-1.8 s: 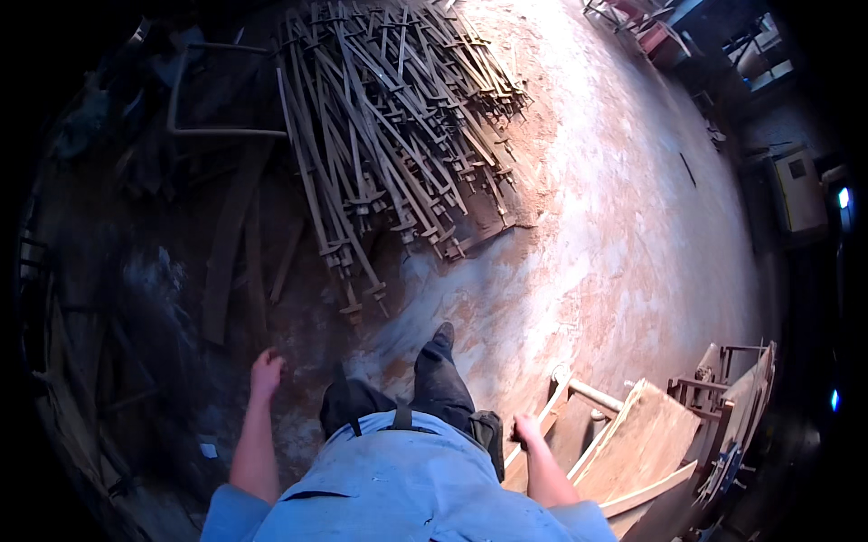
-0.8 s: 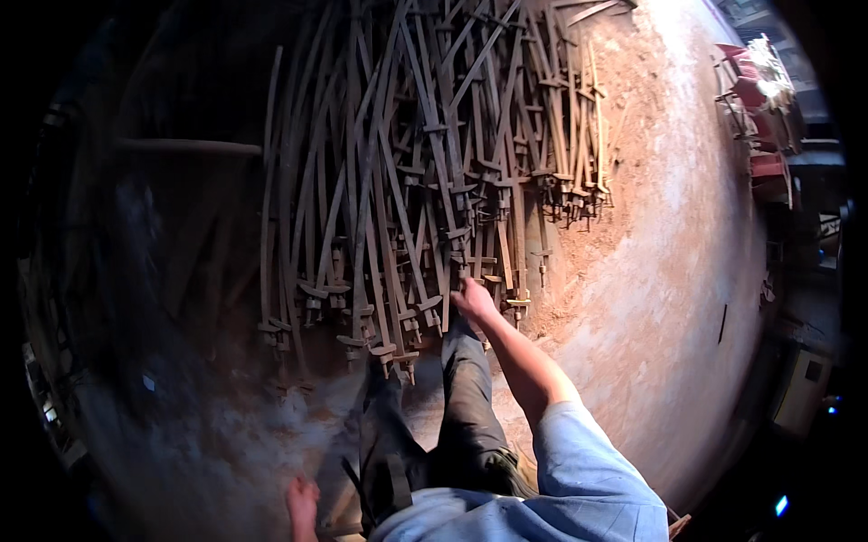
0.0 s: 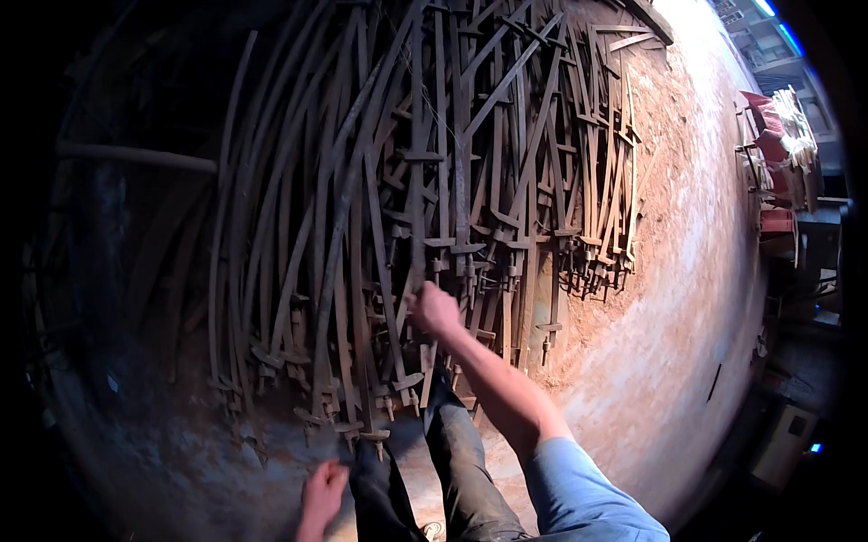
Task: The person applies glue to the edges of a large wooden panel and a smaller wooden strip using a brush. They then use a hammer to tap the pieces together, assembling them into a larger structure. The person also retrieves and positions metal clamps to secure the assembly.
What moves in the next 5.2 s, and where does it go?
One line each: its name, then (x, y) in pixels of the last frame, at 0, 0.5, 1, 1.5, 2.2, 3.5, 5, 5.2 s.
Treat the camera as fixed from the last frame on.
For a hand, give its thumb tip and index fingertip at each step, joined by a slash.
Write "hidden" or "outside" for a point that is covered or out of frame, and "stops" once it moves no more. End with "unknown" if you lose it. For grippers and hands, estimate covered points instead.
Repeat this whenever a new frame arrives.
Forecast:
long metal bar clamp: (419, 149) (348, 180) (340, 226) (340, 240) (340, 226) (334, 531) hidden hidden
pair of metal bar clamps: (453, 135) (453, 135) (449, 129) (440, 124) (486, 169) (328, 523) hidden hidden
left hand: (341, 473)/(334, 459) (326, 305)/(328, 304) (332, 361)/(330, 365) (347, 365)/(348, 365) (355, 358)/(352, 368) outside unknown
right hand: (407, 296)/(423, 296) (364, 321)/(367, 314) (452, 216)/(465, 218) (433, 201)/(435, 212) (498, 319)/(514, 336) (397, 397)/(366, 417) unknown

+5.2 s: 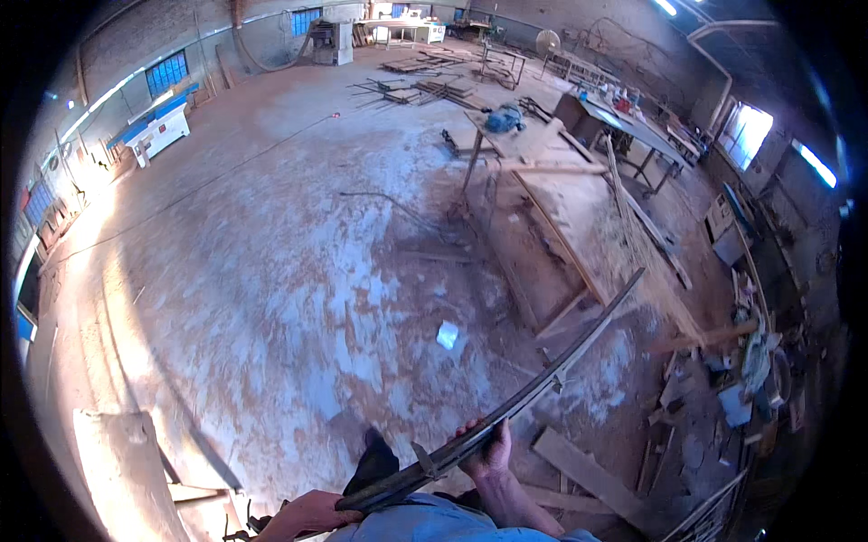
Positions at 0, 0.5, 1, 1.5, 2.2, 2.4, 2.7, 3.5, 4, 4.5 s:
long metal bar clamp: (486, 434) (391, 230) (367, 136) (375, 103) (419, 82) (437, 79) (474, 67) (525, 69) (533, 63) (538, 57)
pair of metal bar clamps: (505, 413) (413, 213) (382, 121) (392, 97) (416, 72) (423, 67) (431, 64) (466, 62) (481, 59) (486, 49)
left hand: (361, 517)/(350, 508) (309, 307)/(303, 318) (312, 194)/(304, 203) (336, 112)/(328, 116) (380, 70)/(376, 70) (391, 65)/(387, 65) (409, 65)/(406, 65) (463, 64)/(462, 64) (480, 62)/(480, 62) (485, 55)/(484, 55)
right hand: (508, 414)/(480, 419) (398, 213)/(378, 218) (369, 122)/(358, 125) (380, 99)/(373, 100) (437, 81)/(429, 81) (457, 78)/(450, 77) (489, 62)/(482, 62) (539, 62)/(533, 62) (548, 55)/(543, 56) (549, 49)/(545, 51)

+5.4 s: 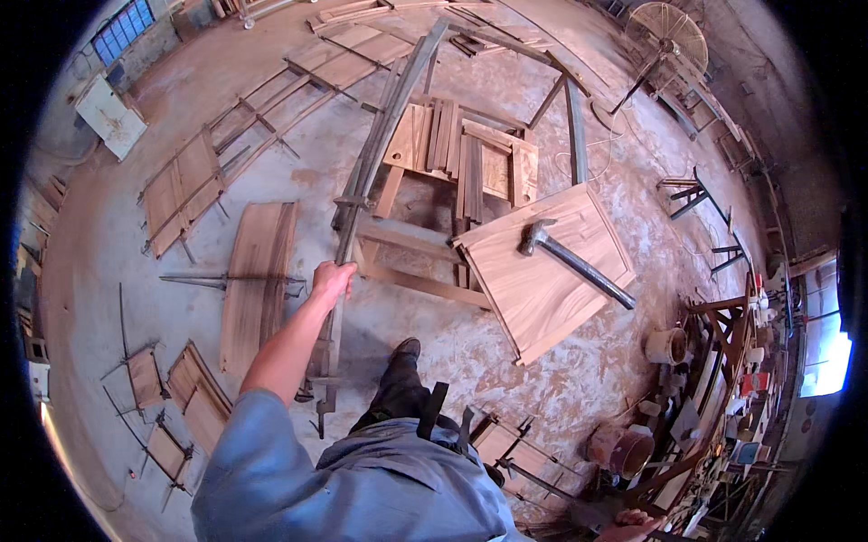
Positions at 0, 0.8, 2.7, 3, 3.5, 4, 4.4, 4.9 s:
long metal bar clamp: (583, 504) (683, 468) (735, 261) (754, 287) (762, 304) (731, 329) (730, 323) (719, 295)
pair of metal bar clamps: (358, 190) (400, 182) hidden hidden hidden hidden (503, 245) (503, 245)
metal ring wrench: hidden hidden (740, 420) (740, 420) (730, 418) (759, 407) (783, 371) (781, 331)
left hand: (353, 267)/(348, 276) (355, 248)/(345, 247) (727, 278)/(721, 277) (736, 319)/(729, 308) (738, 357)/(732, 346) (722, 362)/(716, 362) (708, 362)/(703, 364) (696, 353)/(691, 354)
right hand: (664, 522)/(636, 517) (684, 450)/(661, 465) (707, 438)/(703, 439) (719, 431)/(718, 431) (712, 430)/(711, 430) (736, 430)/(739, 427) (772, 386)/(770, 381) (767, 335)/(765, 332)

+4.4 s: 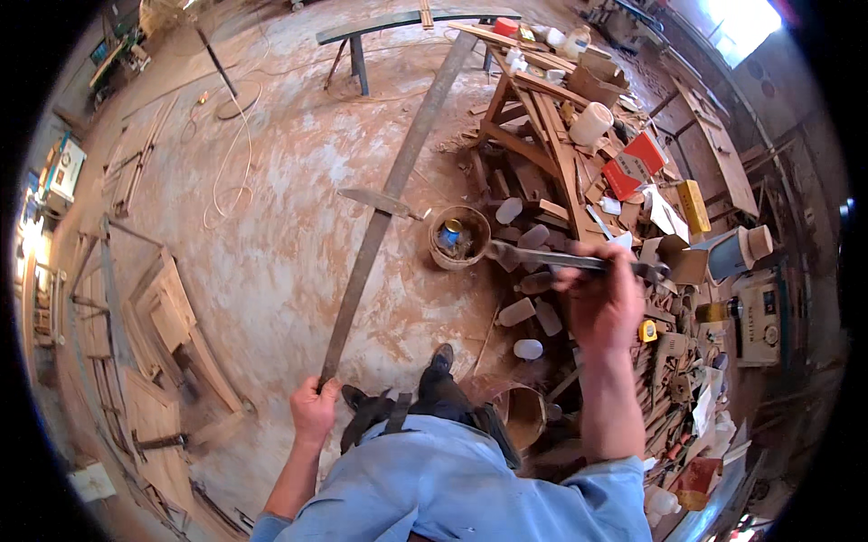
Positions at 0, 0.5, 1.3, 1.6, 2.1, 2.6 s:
long metal bar clamp: (380, 217) (247, 275) (201, 322) (197, 345) (183, 378) (166, 394)
metal ring wrench: (576, 262) (171, 361) (136, 376) (155, 396) (140, 449) (146, 411)
left hand: (336, 381)/(331, 389) (260, 427)/(258, 431) (277, 445)/(282, 453) (284, 457)/(288, 463) (274, 476)/(277, 482) (261, 493)/(270, 496)
right hand: (622, 253)/(601, 250) (272, 302)/(261, 304) (210, 359)/(188, 347) (208, 364)/(202, 365) (176, 415)/(181, 429) (157, 381)/(169, 399)

